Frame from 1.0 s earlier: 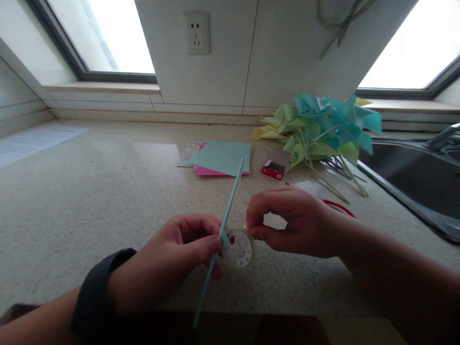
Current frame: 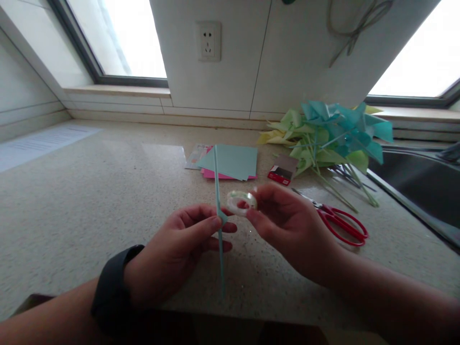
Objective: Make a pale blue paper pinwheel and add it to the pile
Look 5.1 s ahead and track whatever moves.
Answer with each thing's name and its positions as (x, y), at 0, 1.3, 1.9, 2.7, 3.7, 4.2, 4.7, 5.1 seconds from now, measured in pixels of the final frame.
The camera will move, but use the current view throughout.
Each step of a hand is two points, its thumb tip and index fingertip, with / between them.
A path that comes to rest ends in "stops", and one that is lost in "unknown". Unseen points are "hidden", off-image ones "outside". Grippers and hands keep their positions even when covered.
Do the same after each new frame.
pale blue rolled paper stick: (219, 219) (225, 224) (224, 226) (225, 225) (227, 226) (231, 227) stops
clear tape roll: (241, 201) hidden hidden (268, 223) (260, 223) hidden hidden hidden
left hand: (228, 217)/(227, 219) (231, 223)/(229, 226) (232, 225)/(228, 230) (233, 228)/(231, 232) (235, 230)/(231, 237) (242, 243)/(233, 234) (239, 240)/(234, 216) (238, 238)/(240, 211)
right hand: (244, 214)/(248, 212) (254, 229)/(230, 222) (257, 233)/(233, 226) (238, 223)/(241, 231) (231, 232)/(237, 230) (232, 227)/(241, 231) (229, 225)/(236, 230) (228, 225)/(235, 224)

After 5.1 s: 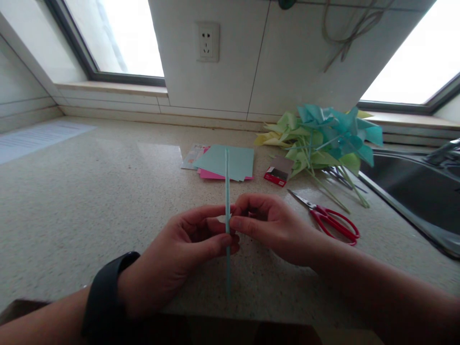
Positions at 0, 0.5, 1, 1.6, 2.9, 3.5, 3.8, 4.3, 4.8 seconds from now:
pale blue rolled paper stick: (228, 225) (228, 224) (230, 222) (229, 220) (229, 219) (232, 217) (229, 222) (224, 216) (226, 221)
clear tape roll: hidden hidden hidden hidden (246, 227) (246, 213) (247, 216) (234, 220) (234, 225)
left hand: (234, 239)/(236, 211) (233, 237)/(221, 190) (237, 234)/(235, 236) (234, 230)/(241, 231) (229, 227)/(237, 231) (236, 226)/(236, 222) (237, 231)/(233, 217) (230, 220)/(231, 219) (236, 224)/(235, 223)
right hand: (224, 225)/(232, 224) (223, 226)/(228, 228) (227, 219)/(233, 223) (232, 218)/(224, 219) (237, 218)/(224, 214) (229, 224)/(230, 226) (228, 233)/(221, 200) (231, 223)/(226, 216) (225, 221)/(227, 220)

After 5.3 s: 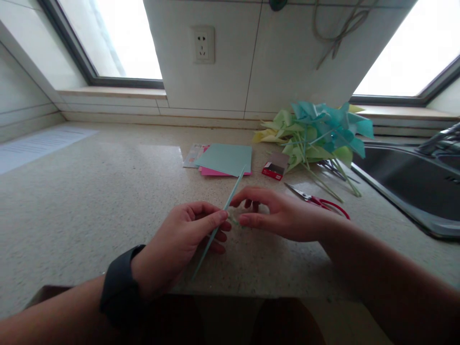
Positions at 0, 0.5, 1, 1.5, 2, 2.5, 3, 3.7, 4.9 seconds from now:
pale blue rolled paper stick: (222, 216) (230, 229) (231, 240) (226, 235) (227, 234) (226, 233) (218, 217) (211, 209) (220, 218)
clear tape roll: (235, 219) (241, 247) (230, 274) (229, 266) (233, 264) (229, 264) (290, 209) stops
red-handled scissors: (313, 200) (316, 204) (310, 222) (297, 255) (280, 249) (271, 247) (275, 231) (288, 209) (267, 204)
left hand: (231, 212)/(227, 221) (237, 233)/(232, 243) (237, 247)/(226, 252) (234, 239)/(225, 242) (234, 235)/(225, 243) (235, 235)/(224, 243) (224, 214)/(217, 224) (220, 203)/(217, 217) (223, 210)/(223, 218)
right hand: (236, 217)/(231, 209) (316, 208)/(320, 207) unknown

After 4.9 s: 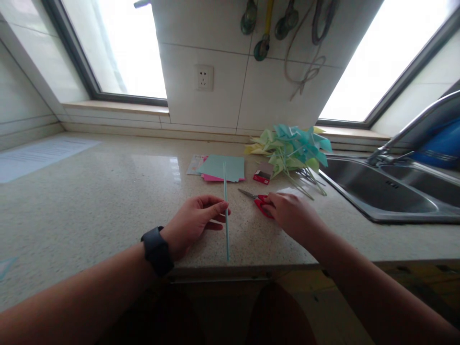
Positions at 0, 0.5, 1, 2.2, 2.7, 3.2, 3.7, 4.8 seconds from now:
pale blue rolled paper stick: (226, 210) (229, 209) (235, 203) (244, 213) (249, 209) (245, 212) (250, 211) (214, 192)
red-handled scissors: (259, 200) (258, 202) hidden (277, 212) hidden hidden hidden (257, 205)
left hand: (229, 203)/(228, 211) (230, 202)/(228, 209) (231, 205)/(227, 210) (235, 216)/(231, 211) (234, 217)/(236, 205) (234, 216)/(234, 197) (237, 220)/(234, 196) (195, 199)/(197, 197)
right hand: (267, 204)/(271, 210) (264, 208)/(267, 211) (233, 203)/(232, 206) (230, 208)/(232, 213) (229, 206)/(234, 212) (229, 208)/(229, 212) (232, 206)/(236, 211) (264, 220)/(260, 211)

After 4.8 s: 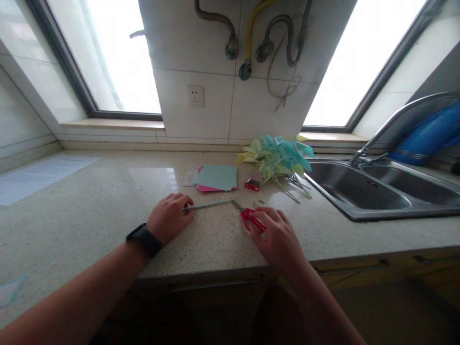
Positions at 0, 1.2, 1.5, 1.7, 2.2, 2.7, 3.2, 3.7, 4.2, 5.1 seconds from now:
pale blue rolled paper stick: (204, 206) (203, 179) stops
red-handled scissors: (245, 213) (255, 197) (257, 194) stops
pale blue square paper sheet: (217, 177) (216, 171) (217, 173) (217, 173) (216, 160) (224, 213) (221, 223) (220, 218) (220, 223) (229, 228)
left hand: (191, 209)/(193, 207) (175, 187)/(180, 184) (176, 188)/(181, 187) (178, 188)/(181, 188) (187, 187)/(205, 208) (200, 199)/(214, 207) (209, 215)/(221, 209) (211, 217)/(226, 217) (215, 245)/(228, 223) (215, 250)/(228, 232)
right hand: (253, 225)/(249, 218) (230, 187)/(229, 180) (221, 188)/(222, 180) (223, 189)/(224, 184) (242, 177)/(237, 175) (256, 244)/(246, 238) (253, 249)/(246, 246) (243, 222)/(243, 225) (237, 222)/(238, 213) (231, 220)/(232, 224)

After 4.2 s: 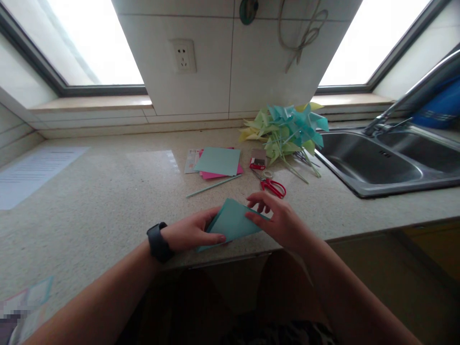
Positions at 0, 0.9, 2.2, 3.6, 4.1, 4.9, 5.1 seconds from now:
pale blue square paper sheet: (231, 223) (239, 230) stops
left hand: (227, 240)/(238, 214) (227, 244)/(238, 223) (231, 233)/(230, 240) (232, 232)/(229, 244) stops
right hand: (247, 214)/(247, 204) (242, 214)/(242, 215) (241, 213)/(244, 219) stops

